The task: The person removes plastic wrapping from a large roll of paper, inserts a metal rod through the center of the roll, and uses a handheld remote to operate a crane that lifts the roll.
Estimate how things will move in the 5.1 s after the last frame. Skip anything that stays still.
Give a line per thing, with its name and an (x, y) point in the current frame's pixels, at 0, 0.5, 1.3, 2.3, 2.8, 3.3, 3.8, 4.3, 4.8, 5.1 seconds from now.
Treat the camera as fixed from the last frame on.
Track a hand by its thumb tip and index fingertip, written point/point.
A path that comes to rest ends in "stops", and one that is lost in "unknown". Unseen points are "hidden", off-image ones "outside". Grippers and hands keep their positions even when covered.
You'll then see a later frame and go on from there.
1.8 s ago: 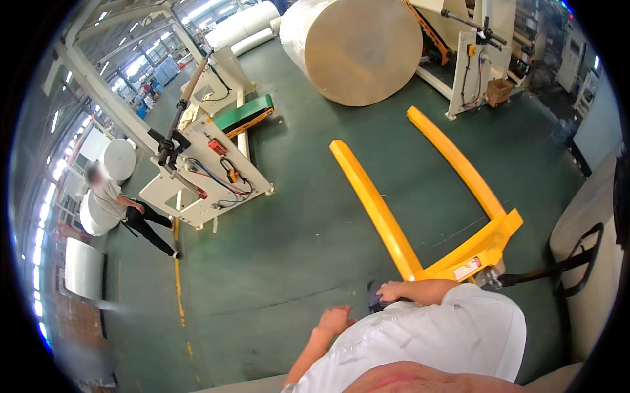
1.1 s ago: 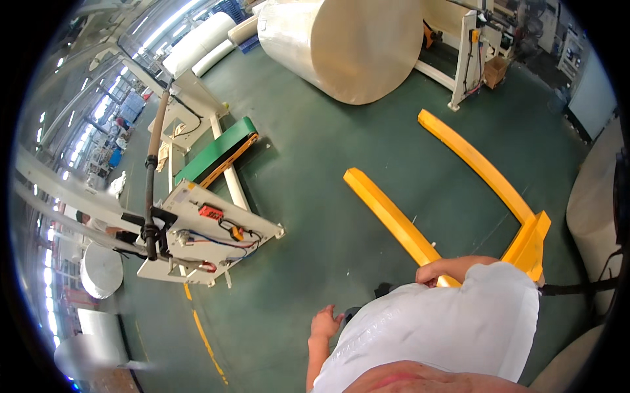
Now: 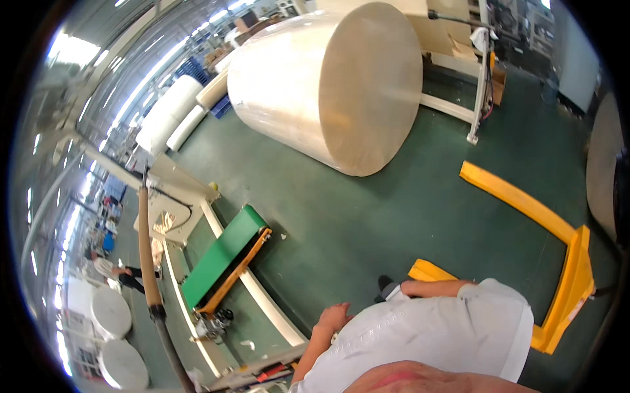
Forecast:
pink utility knife: hidden (444, 228) (396, 93) (410, 71) (419, 58) (404, 76) (343, 149) (389, 71) (367, 30) (396, 94)
left hand: (353, 316)/(347, 305) (363, 227)/(361, 220) (394, 95)/(394, 96) (409, 74)/(408, 76) (380, 118)/(377, 121) (374, 138)/(375, 139) (346, 206)/(345, 211) (355, 188)/(354, 193) (356, 95)/(355, 93) (357, 59)/(356, 51)
right hand: (402, 296)/(403, 293) (446, 231)/(450, 233) (397, 91)/(396, 92) (413, 69)/(411, 70) (419, 57)/(418, 59) (404, 76)/(402, 79) (345, 148)/(343, 148) (388, 72)/(390, 73) (368, 34)/(369, 35) (396, 94)/(396, 94)

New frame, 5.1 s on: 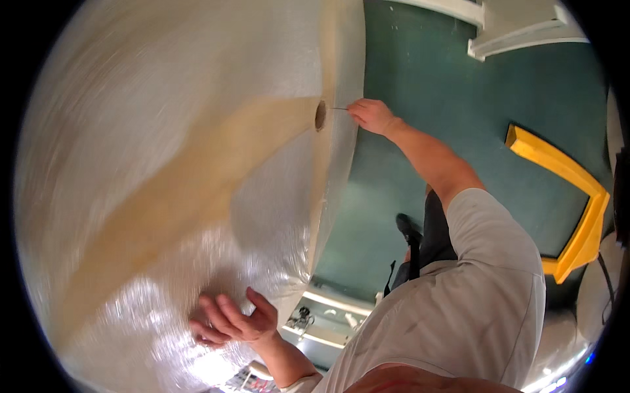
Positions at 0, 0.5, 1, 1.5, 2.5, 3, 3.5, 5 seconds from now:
pink utility knife: (348, 110) (372, 112) (353, 115) (427, 172) (304, 378) (253, 321) (205, 287) (219, 264)
clear plastic wrapping: (207, 255) (181, 116) (205, 89) (184, 269) (206, 323) (179, 118) stops
left hand: (245, 289)/(220, 294) (246, 247)/(213, 239) (239, 280)/(205, 291) (239, 244)/(224, 229) (287, 333)/(283, 333) (321, 320)/(322, 319) (258, 295)/(261, 294) (183, 242)/(184, 239)
right hand: (348, 111)/(348, 109) (372, 110)/(369, 114) (351, 111)/(350, 112) (418, 153)/(417, 158) (309, 381)/(299, 373) (251, 320)/(251, 319) (204, 287)/(204, 285) (219, 264)/(221, 264)

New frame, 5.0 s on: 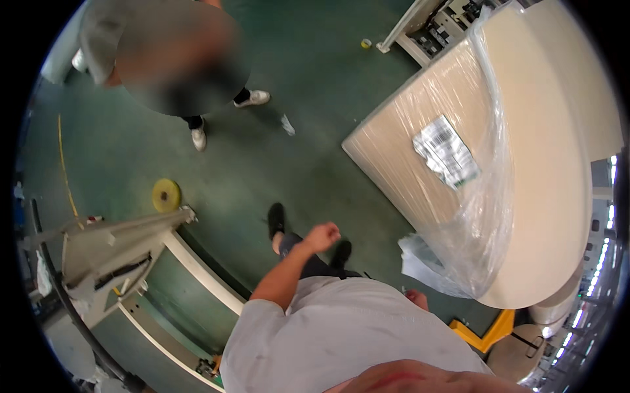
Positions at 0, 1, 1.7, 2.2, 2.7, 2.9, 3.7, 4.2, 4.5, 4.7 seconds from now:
pink utility knife: (406, 293) (353, 74) (333, 127) (397, 83) (433, 61) (444, 52) (444, 30) (491, 11) (469, 35) (445, 47)
left hand: (335, 234)/(333, 231) (231, 85)/(227, 89) outside outside outside outside (420, 6)/(423, 9) (498, 11)/(510, 7) stops
right hand: (404, 294)/(403, 294) (357, 70)/(354, 70) (338, 132)/(339, 131) (368, 119)/(365, 122) (427, 50)/(426, 52) (440, 43)/(439, 45) (443, 28)/(441, 30) (490, 8)/(489, 13) (466, 32)/(463, 32) (444, 46)/(443, 45)

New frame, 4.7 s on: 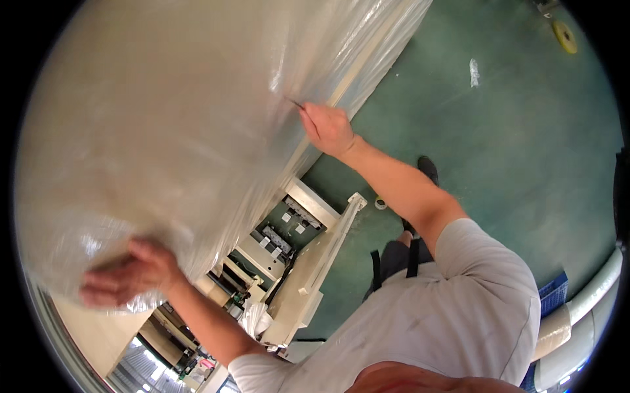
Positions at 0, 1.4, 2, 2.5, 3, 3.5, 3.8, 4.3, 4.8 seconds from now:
pink utility knife: (300, 107) (313, 142) (495, 100) (578, 58) hidden hidden hidden hidden hidden
clear plastic wrapping: (187, 138) (187, 138) (207, 44) outside hidden hidden outside hidden hidden
left hand: (133, 234)/(85, 275) (127, 245)/(94, 275) (289, 38)/(221, 24) (492, 23)/(486, 21) (546, 5)/(539, 2) unknown
right hand: (303, 111)/(306, 111) (317, 144)/(318, 145) (498, 104)/(495, 109) (574, 65)/(575, 66) unknown

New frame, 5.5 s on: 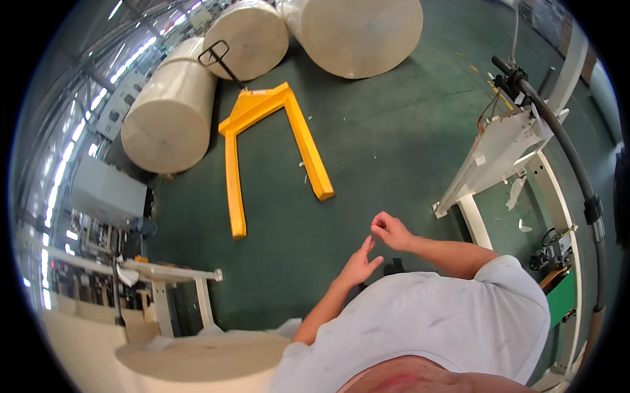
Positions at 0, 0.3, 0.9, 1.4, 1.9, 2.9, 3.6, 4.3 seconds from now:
long metal rod: (593, 208) (593, 208) (593, 208) (593, 208) (593, 208) (571, 88) (492, 117) (390, 168)
left hand: (378, 259)/(372, 239) (347, 211)/(343, 208) (409, 68)/(411, 67) outside (474, 20)/(480, 19) (505, 65)/(504, 71) (402, 88)/(401, 100) (424, 232)/(431, 244)
right hand: (377, 229)/(378, 230) (431, 234)/(433, 236) (427, 145)/(427, 147) (433, 135)/(431, 138) (449, 84)/(448, 86) (508, 66)/(508, 70) (399, 95)/(397, 99) (320, 84)/(319, 92)

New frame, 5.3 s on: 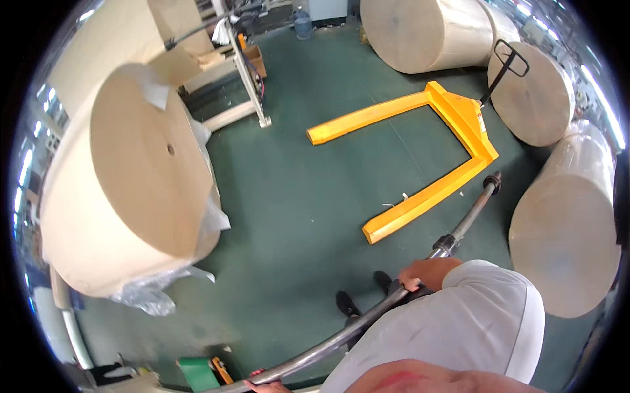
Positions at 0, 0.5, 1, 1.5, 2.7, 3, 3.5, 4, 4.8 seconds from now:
long metal rod: (369, 316) (396, 231) (378, 146) (390, 114) (395, 67) (399, 61) (393, 60) (374, 58) (340, 66)
left hand: (241, 381)/(246, 371) (250, 287)/(258, 285) (272, 208)/(280, 211) (300, 161)/(303, 168) (388, 82)/(391, 85) (398, 73)/(400, 75) (391, 72)/(394, 74) (374, 72)/(378, 75) (359, 81)/(351, 88)
right hand: (419, 286)/(410, 286) (429, 197)/(424, 194) (407, 124)/(406, 126) (408, 104)/(406, 107) (453, 71)/(449, 73) (453, 69)/(450, 72) (450, 67)/(446, 69) (442, 63)/(439, 65) (415, 70)/(412, 74)

